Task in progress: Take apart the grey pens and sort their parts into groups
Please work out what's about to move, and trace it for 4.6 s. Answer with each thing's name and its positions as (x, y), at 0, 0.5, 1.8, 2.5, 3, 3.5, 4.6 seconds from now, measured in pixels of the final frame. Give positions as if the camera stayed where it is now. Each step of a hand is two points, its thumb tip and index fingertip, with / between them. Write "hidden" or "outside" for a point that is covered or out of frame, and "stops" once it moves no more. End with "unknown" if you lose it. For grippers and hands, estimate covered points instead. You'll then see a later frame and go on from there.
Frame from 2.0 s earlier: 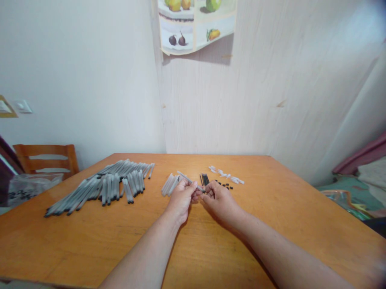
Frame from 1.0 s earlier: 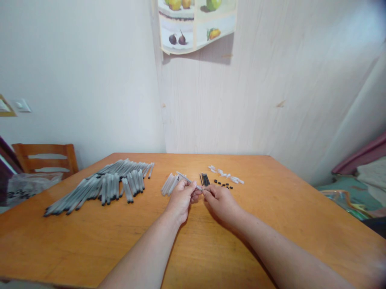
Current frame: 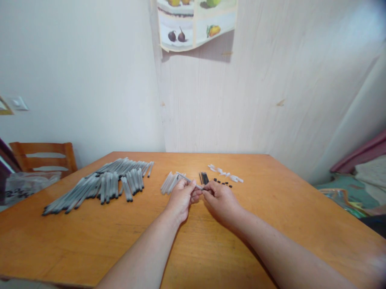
grey pen barrel: (189, 181) (189, 183) (186, 181) (187, 181) (188, 181) (161, 173) (162, 171)
black pen end plug: (203, 189) (204, 191) (230, 188) hidden hidden hidden hidden
black ink refill: hidden hidden hidden hidden (195, 185) (198, 182) (206, 183)
left hand: (198, 181)/(194, 185) (196, 181)/(193, 185) (192, 179)/(189, 183) (193, 180)/(190, 183) (195, 180)/(192, 184) (169, 172)/(168, 175) (167, 177)/(169, 175)
right hand: (206, 193)/(204, 194) (206, 194)/(205, 193) (233, 192)/(232, 190) (219, 184)/(220, 187) (209, 192)/(208, 196) (215, 189)/(217, 194) (216, 187)/(218, 190)

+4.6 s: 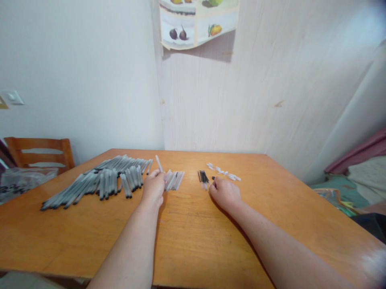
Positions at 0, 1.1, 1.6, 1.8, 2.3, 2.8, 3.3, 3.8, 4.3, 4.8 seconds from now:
grey pen barrel: (161, 169) (167, 174) (166, 178) stops
left hand: (167, 174)/(168, 172) (166, 180)/(165, 181) (165, 184)/(166, 185) (166, 183)/(166, 184) (166, 183)/(167, 182) (164, 182)/(164, 181) (164, 180)/(164, 180) (146, 178)/(145, 177) (127, 187)/(124, 187) (129, 187)/(121, 186)
right hand: (214, 185)/(216, 188) (215, 180)/(216, 185) (220, 177)/(220, 180) (224, 175)/(224, 179) (228, 173)/(227, 179) (228, 173)/(228, 179) (227, 173)/(226, 178) (222, 176)/(222, 180) (220, 179)/(220, 184) (219, 180)/(219, 184)

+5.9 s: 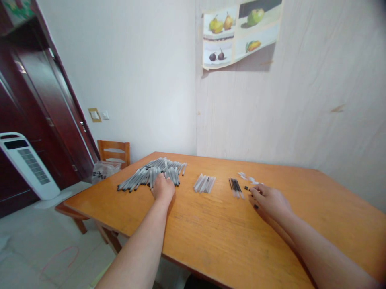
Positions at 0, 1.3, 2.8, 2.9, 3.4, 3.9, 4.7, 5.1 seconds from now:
grey pen barrel: (167, 177) (245, 192) (249, 189) (250, 190) (236, 184) (227, 180) (225, 180) (224, 179)
clear pen cap: hidden (258, 181) (259, 181) (262, 177) (280, 176) (278, 183) (276, 189) (274, 187)
left hand: (169, 178)/(166, 175) (241, 199)/(244, 201) (247, 191)/(248, 198) (246, 191)/(246, 199) (236, 184)/(237, 191) (228, 179)/(228, 184) (225, 180)/(226, 184) (222, 181)/(225, 183)
right hand: (253, 190)/(254, 196) (259, 176)/(251, 184) (257, 173)/(255, 182) (266, 170)/(265, 179) (280, 173)/(278, 176) (279, 188)/(279, 192) (272, 195)/(272, 197) (271, 187)/(272, 191)

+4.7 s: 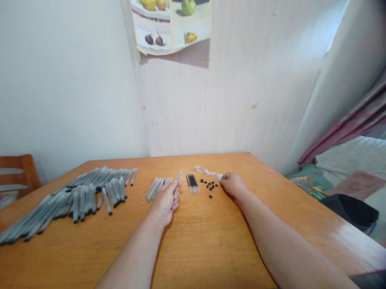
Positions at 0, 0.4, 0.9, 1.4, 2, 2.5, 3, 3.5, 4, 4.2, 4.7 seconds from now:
black pen end plug: hidden (172, 193) (184, 195) (188, 193) (190, 191) stops
right hand: (222, 182)/(222, 184) (220, 176)/(222, 179) (190, 191)/(192, 198) (187, 193)/(187, 200) (189, 193)/(191, 198) (191, 196)/(193, 196) (189, 191)/(190, 200) (189, 192)/(191, 196) (189, 190)/(193, 197) (191, 190)/(191, 199) (188, 193)/(192, 197)

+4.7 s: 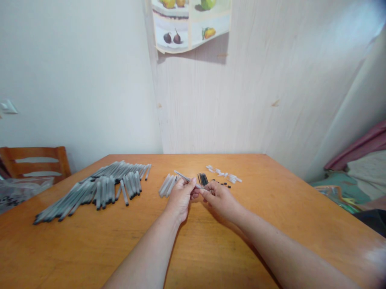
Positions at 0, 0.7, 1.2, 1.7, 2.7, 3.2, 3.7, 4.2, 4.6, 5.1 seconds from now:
grey pen barrel: (188, 180) (187, 180) (187, 181) (187, 182) (184, 181) (184, 181) (187, 183) (180, 177) (161, 175) (159, 175)
black pen end plug: (203, 189) (203, 188) (203, 189) (204, 189) (225, 190) (226, 195) hidden hidden hidden hidden
black ink refill: hidden hidden hidden hidden hidden hidden (195, 187) (196, 185) (197, 183) (206, 181)
left hand: (197, 179)/(194, 183) (197, 179)/(194, 183) (196, 178)/(194, 183) (194, 178)/(191, 182) (190, 178)/(189, 181) (190, 179)/(189, 182) (194, 178)/(191, 182) (189, 176)/(187, 180) (170, 169)/(169, 175) (168, 171)/(166, 175)
right hand: (201, 191)/(204, 196) (201, 192)/(204, 195) (205, 193)/(205, 194) (205, 195)/(205, 194) (229, 195)/(228, 195) (229, 193)/(229, 193) (208, 189)/(210, 193) (209, 192)/(210, 196) (214, 190)/(215, 194) (217, 186)/(219, 190)

